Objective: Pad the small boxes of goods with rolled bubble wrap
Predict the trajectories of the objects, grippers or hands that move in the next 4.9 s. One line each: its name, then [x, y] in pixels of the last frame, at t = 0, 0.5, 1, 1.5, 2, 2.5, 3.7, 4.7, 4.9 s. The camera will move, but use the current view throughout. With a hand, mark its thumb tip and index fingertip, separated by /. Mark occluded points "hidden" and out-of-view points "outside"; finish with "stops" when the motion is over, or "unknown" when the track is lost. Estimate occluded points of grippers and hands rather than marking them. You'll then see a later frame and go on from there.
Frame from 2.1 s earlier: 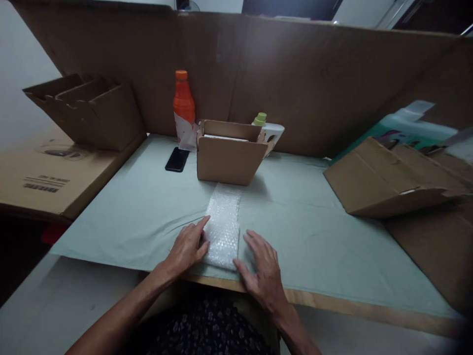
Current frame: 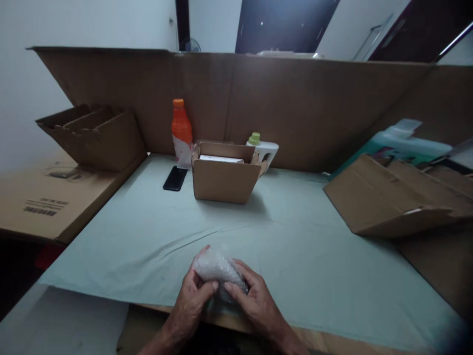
bubble wrap sheet: [220, 271] [265, 240] [295, 177] [255, 191] [249, 196] [243, 188] [221, 190] hidden hidden
small cardboard box with white carton: [225, 176] [225, 176] [220, 199] [218, 201] [212, 198] [212, 198] [200, 206] [39, 165] [49, 162]
left hand: [217, 277]/[209, 247] [216, 181]/[223, 155] [201, 204]/[215, 203] [203, 214]/[215, 211] [204, 211]/[215, 209] [180, 220]/[171, 193] [162, 241]/[148, 220] [36, 191]/[3, 186] [46, 190]/[12, 183]
right hand: [226, 282]/[221, 264] [270, 240]/[261, 234] [300, 181]/[293, 169] [254, 185]/[253, 188] [249, 190]/[247, 195] [287, 189]/[282, 188] [206, 220]/[210, 216] [100, 192]/[94, 180] [100, 193]/[95, 186]

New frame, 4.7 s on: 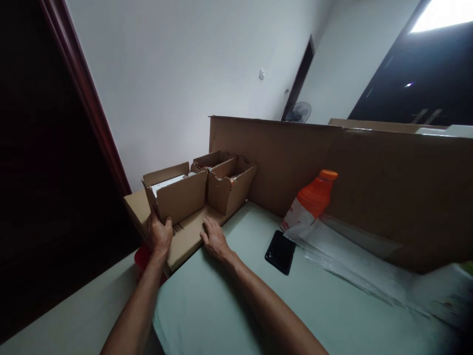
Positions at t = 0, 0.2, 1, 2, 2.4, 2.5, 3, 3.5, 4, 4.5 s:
small cardboard box with white carton: [178, 194] [184, 194] [202, 208] stops
bubble wrap sheet: hidden hidden hidden hidden hidden hidden hidden hidden [356, 256] [417, 282]
left hand: [169, 216]/[156, 204] [174, 217]/[161, 204] [264, 324]/[262, 295] unknown
right hand: [202, 234]/[200, 219] [201, 235]/[199, 225] outside unknown

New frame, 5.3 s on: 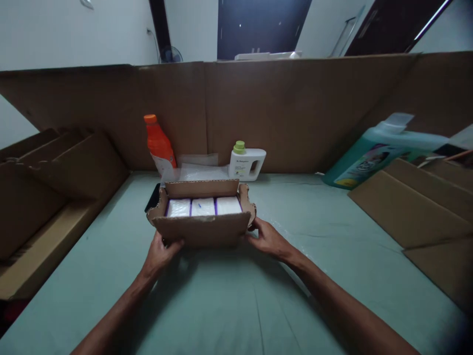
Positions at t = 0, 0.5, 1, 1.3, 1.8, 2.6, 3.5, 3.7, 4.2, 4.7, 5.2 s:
small cardboard box with tissue packs: [203, 217] [211, 206] [211, 205] [211, 205] [211, 205] [204, 204] [206, 207] stops
bubble wrap sheet: [285, 247] [285, 247] [266, 238] [264, 308] [215, 291] [224, 280] [223, 288] [219, 287] [216, 320] [203, 191] [204, 192]
left hand: [182, 235]/[173, 224] [190, 222]/[182, 206] [189, 265]/[178, 239] [217, 300]/[212, 267] [169, 284]/[170, 259] [177, 236]/[163, 210] [174, 275]/[175, 271] [172, 282]/[174, 279] [166, 315]/[183, 309] [168, 191]/[171, 197] [166, 199]/[176, 203]
right hand: [239, 233]/[234, 219] [241, 222]/[238, 210] [288, 255]/[284, 250] [301, 309]/[292, 308] [256, 290]/[243, 278] [239, 228]/[238, 210] [264, 286]/[266, 283] [259, 285]/[260, 285] [258, 307]/[248, 297] [238, 184]/[235, 189] [234, 189]/[234, 195]

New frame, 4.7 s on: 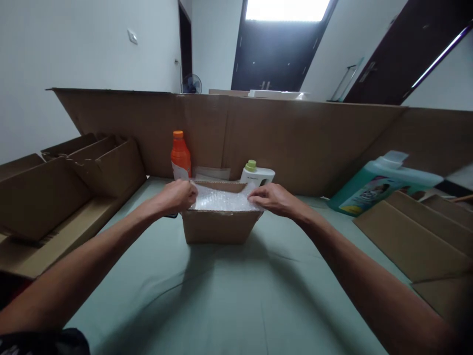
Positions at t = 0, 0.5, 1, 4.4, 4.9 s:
small cardboard box with red snack packets: [451, 301] [451, 301] [451, 301] [451, 301] [402, 298]
left hand: [192, 196]/[192, 202] [187, 203]/[194, 209] [211, 194]/[205, 202] unknown
right hand: [253, 198]/[249, 202] [248, 202]/[247, 207] [231, 197]/[244, 206] [356, 337]/[345, 312] unknown

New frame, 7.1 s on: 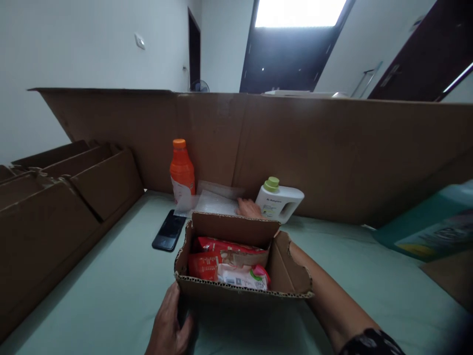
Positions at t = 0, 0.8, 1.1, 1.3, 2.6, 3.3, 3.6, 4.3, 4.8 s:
small cardboard box with red snack packets: [235, 264] [236, 263] [232, 273] [229, 278] [265, 343] [256, 262] [256, 262] [256, 262] [241, 271]
bubble wrap sheet: [220, 204] [240, 202] [337, 308] outside outside [345, 348] outside outside outside
left hand: [187, 307]/[184, 279] [186, 308]/[186, 278] [187, 308]/[186, 278] [185, 304]/[180, 267] outside/[190, 343] outside/[205, 317] outside [192, 319]/[184, 276] [183, 325]/[173, 276]
right hand: [231, 205]/[232, 200] [264, 204]/[263, 209] [356, 307]/[351, 307] [355, 333]/[338, 305] outside [363, 350]/[361, 339] outside [297, 311]/[292, 284] [289, 328]/[282, 294]

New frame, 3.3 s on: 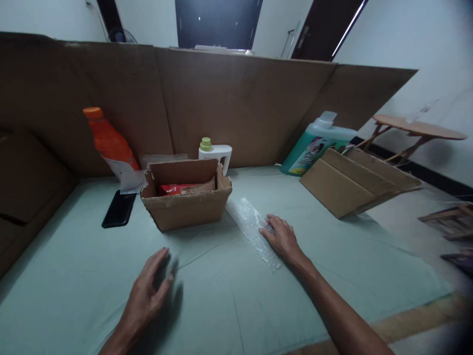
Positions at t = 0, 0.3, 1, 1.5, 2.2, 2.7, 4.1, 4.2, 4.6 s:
small cardboard box with red snack packets: [186, 197] [186, 197] [186, 197] [179, 208] [187, 201] stops
bubble wrap sheet: [255, 232] [259, 262] [207, 298] [207, 298] [207, 298] [207, 298] [194, 313] [194, 301] [192, 282]
left hand: [170, 273]/[167, 252] [213, 306]/[203, 266] [151, 253]/[141, 231] [145, 260]/[127, 233] [141, 262]/[127, 234] [152, 246]/[145, 221] outside outside/[190, 344] [175, 316]/[179, 279]
right hand: [264, 229]/[266, 225] [268, 257]/[276, 265] [226, 222]/[225, 209] [221, 233]/[219, 218] [239, 250]/[234, 233] [233, 238]/[230, 223] outside/[211, 353] outside/[211, 340] [206, 332]/[191, 323]

